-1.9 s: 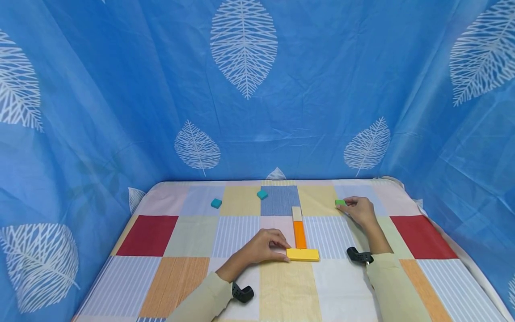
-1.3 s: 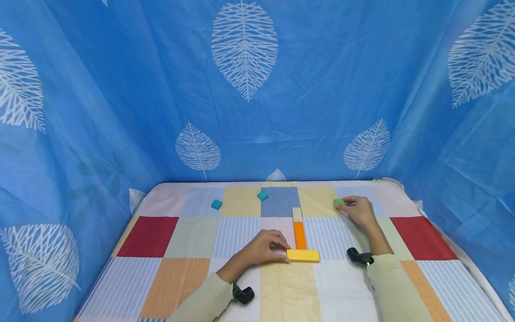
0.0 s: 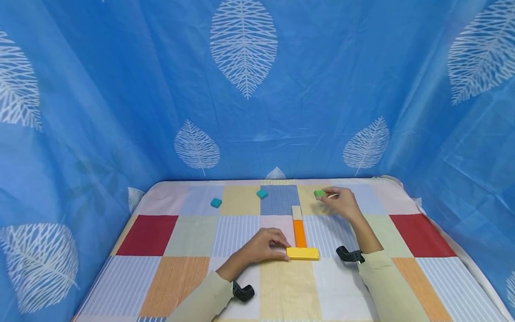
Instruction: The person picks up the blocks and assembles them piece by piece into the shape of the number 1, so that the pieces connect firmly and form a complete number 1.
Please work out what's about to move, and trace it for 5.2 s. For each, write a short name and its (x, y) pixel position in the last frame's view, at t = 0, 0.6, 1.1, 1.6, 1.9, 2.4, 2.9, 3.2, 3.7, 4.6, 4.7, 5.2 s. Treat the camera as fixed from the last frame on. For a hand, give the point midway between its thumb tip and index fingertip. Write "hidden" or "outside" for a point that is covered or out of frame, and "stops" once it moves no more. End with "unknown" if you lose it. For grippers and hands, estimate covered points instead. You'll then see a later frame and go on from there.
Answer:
small green block: (319, 193) (308, 194) (300, 196) (296, 198) stops
right hand: (322, 195) (311, 196) (302, 196) (298, 198) stops

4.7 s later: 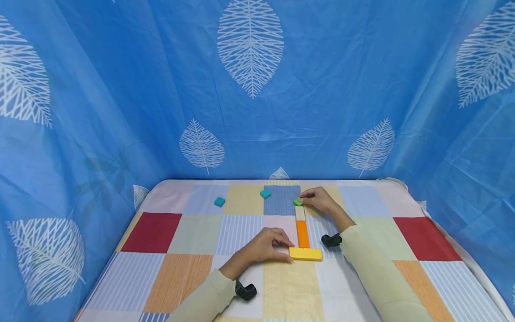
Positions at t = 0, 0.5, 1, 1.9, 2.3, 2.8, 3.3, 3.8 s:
left hand: (295, 255) (290, 239) (272, 216) (266, 193) stops

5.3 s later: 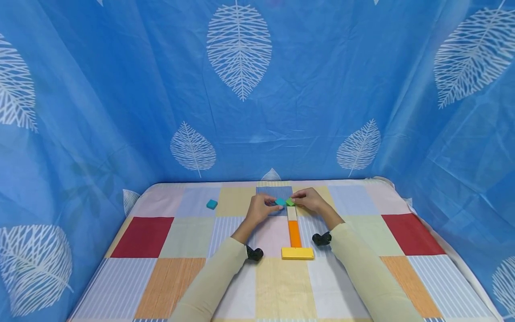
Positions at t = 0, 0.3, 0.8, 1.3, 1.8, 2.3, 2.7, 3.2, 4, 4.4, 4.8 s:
left hand: (281, 204) (281, 205) (282, 206) (283, 206) (283, 206) (284, 206) (284, 206) (283, 207) (257, 199) (238, 195) (221, 196)

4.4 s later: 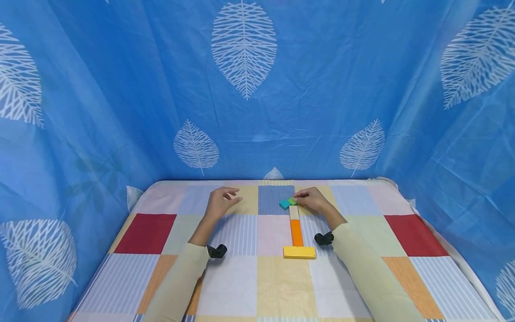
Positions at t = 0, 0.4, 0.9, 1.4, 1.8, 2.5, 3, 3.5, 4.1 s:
left hand: (241, 194) (224, 194) (215, 198) (213, 201) stops

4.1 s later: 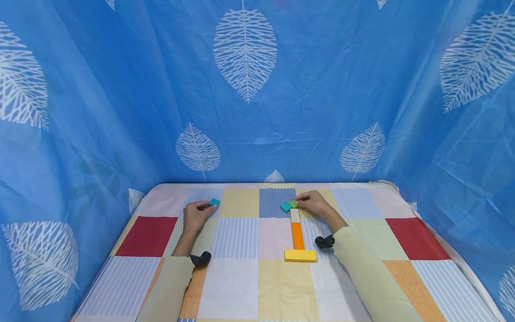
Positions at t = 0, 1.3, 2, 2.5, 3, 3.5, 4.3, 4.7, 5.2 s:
small teal block: (214, 202) (228, 197) (250, 197) (262, 200) (273, 204) (279, 208) (281, 211) stops
left hand: (214, 205) (228, 200) (249, 199) (263, 201) (272, 207) (280, 211) stops

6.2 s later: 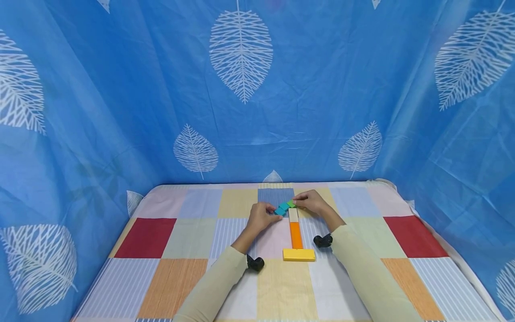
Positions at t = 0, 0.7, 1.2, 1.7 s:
left hand: (281, 214) (279, 212) (262, 196) (235, 188)
right hand: (295, 201) (297, 198) (306, 190) (318, 187)

